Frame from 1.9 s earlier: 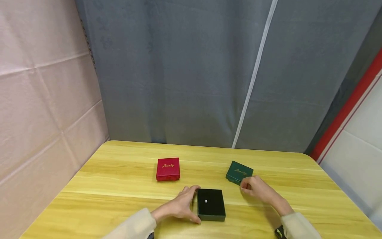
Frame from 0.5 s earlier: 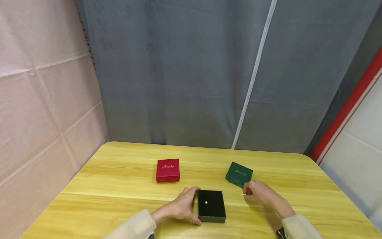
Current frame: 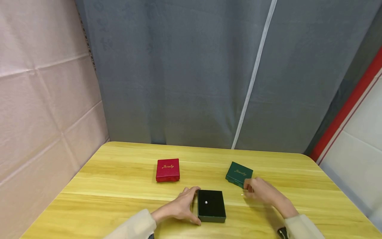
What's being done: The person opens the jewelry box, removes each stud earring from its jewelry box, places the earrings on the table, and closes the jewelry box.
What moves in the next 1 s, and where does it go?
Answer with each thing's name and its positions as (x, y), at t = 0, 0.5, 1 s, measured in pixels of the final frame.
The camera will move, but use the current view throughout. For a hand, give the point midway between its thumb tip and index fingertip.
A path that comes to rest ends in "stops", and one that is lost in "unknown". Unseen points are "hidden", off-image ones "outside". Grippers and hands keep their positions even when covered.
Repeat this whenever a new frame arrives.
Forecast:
right hand: (244, 195) (234, 186) (218, 188)

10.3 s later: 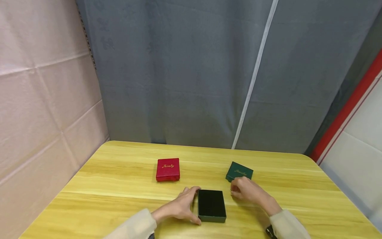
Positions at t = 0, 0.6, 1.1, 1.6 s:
right hand: (232, 194) (236, 180) (239, 172) (240, 174)

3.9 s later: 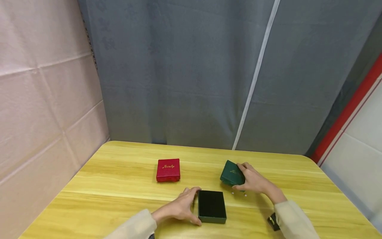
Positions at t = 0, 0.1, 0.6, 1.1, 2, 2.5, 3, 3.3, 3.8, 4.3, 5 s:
green jewelry box lid: (233, 174) (231, 175) (222, 179) (215, 190) (212, 198) (211, 200) (211, 202) (211, 202) (212, 204) (212, 205) (213, 202)
right hand: (236, 176) (234, 177) (224, 182) (216, 193) (212, 200) (210, 203) (210, 205) (210, 205) (211, 206) (211, 207) (213, 204)

